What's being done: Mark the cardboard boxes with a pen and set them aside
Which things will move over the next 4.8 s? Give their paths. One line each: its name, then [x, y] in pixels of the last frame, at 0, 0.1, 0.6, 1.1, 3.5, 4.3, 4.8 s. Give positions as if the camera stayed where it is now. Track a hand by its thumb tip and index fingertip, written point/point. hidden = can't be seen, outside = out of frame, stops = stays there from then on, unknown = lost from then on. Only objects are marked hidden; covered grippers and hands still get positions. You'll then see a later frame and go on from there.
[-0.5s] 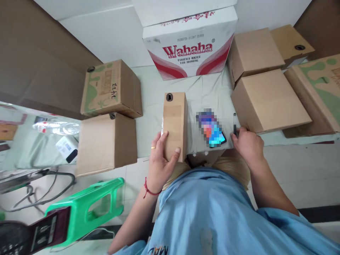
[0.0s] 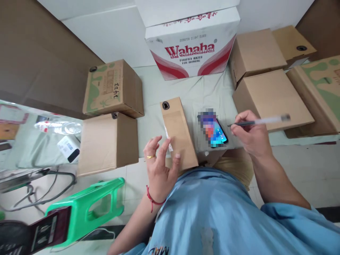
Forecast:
small narrow cardboard box with white label: [179, 133] [179, 131] [180, 131] [184, 125] [183, 124] [184, 125] [184, 126]
black pen with translucent barrel: [259, 121] [249, 118] [187, 92] [187, 94] [211, 104] [229, 118] [229, 118]
black smartphone: [214, 129] [214, 129] [214, 129] [214, 129] [214, 129] [211, 124] [214, 118]
left hand: [179, 153]/[175, 139] [186, 151]/[183, 135] [194, 150]/[191, 130] [194, 151]/[194, 130] [193, 148]/[193, 131] stops
right hand: [231, 126]/[235, 126] [219, 118]/[224, 116] [173, 91]/[176, 98] [182, 94]/[181, 101] [204, 102]/[203, 97] [205, 136]/[219, 126] [206, 129]/[221, 117]

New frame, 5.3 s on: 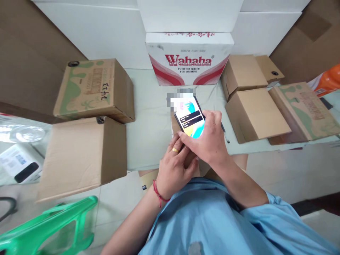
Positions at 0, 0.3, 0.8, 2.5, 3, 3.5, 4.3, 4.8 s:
small narrow cardboard box with white label: [178, 131] [178, 130] [181, 135] [140, 96] stops
plain square cardboard box: [257, 115] [257, 115] [257, 115] [257, 115] [257, 115] [256, 113] [171, 141] [205, 126]
black smartphone: [189, 117] [190, 117] [213, 130] [210, 135] stops
left hand: [193, 156]/[196, 143] [195, 156]/[196, 141] [194, 165]/[180, 138] unknown
right hand: [181, 132]/[199, 113] [182, 133]/[199, 114] [208, 139]/[221, 130] [224, 140]/[224, 133] [274, 133]/[292, 126] unknown

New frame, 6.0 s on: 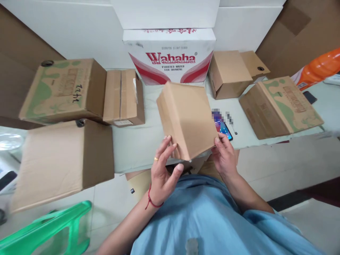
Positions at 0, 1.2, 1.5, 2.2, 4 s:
plain square cardboard box: [187, 120] [170, 140] [172, 138] [177, 163] [191, 158]
left hand: [182, 164]/[177, 146] [150, 163]/[151, 154] [159, 162]/[156, 152] [135, 165]/[155, 163] [162, 178]/[160, 171]
right hand: [214, 138]/[212, 135] [200, 154]/[198, 132] [203, 148]/[199, 133] [211, 142]/[208, 131] [230, 148]/[214, 126]

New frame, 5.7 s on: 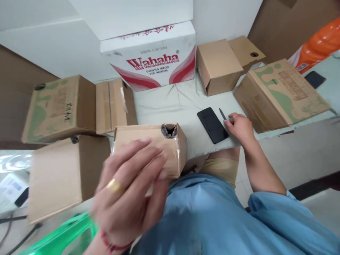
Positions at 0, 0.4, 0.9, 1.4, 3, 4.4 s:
plain square cardboard box: [151, 150] [144, 145] [144, 146] [144, 146] [144, 147] [166, 119]
black pen with translucent barrel: [224, 117] [240, 119] [221, 121] [199, 119] hidden [238, 117]
left hand: [168, 170]/[176, 156] [173, 155]/[181, 146] [173, 154]/[179, 146] [174, 154]/[177, 146] [186, 163]/[176, 146] [175, 135]/[174, 115]
right hand: [226, 121]/[229, 116] [240, 114]/[235, 108] [218, 111]/[203, 125] [173, 124]/[171, 125] unknown

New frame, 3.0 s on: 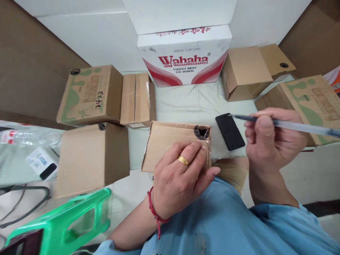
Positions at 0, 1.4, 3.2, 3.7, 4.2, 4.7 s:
plain square cardboard box: [175, 145] [194, 121] [167, 125] [145, 166] [129, 154] [133, 151]
black smartphone: [230, 131] [230, 129] [235, 123] [225, 132] [232, 134] [232, 135]
left hand: [218, 168]/[209, 150] [202, 138]/[209, 120] [186, 144]/[174, 107] [134, 180]/[118, 173] [115, 178]/[131, 180] [163, 180]/[158, 193]

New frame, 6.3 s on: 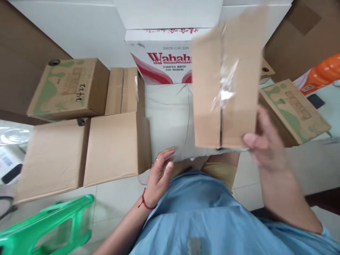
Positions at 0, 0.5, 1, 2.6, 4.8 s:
cardboard box with clear-taped seam: [227, 81] [186, 135] [193, 136] [177, 142] [202, 135]
left hand: [171, 161]/[176, 152] [182, 176]/[171, 145] [180, 171]/[175, 143] unknown
right hand: [244, 134]/[246, 101] [207, 149]/[199, 141] [210, 161]/[203, 142] [206, 175]/[200, 147] [216, 168]/[217, 144]

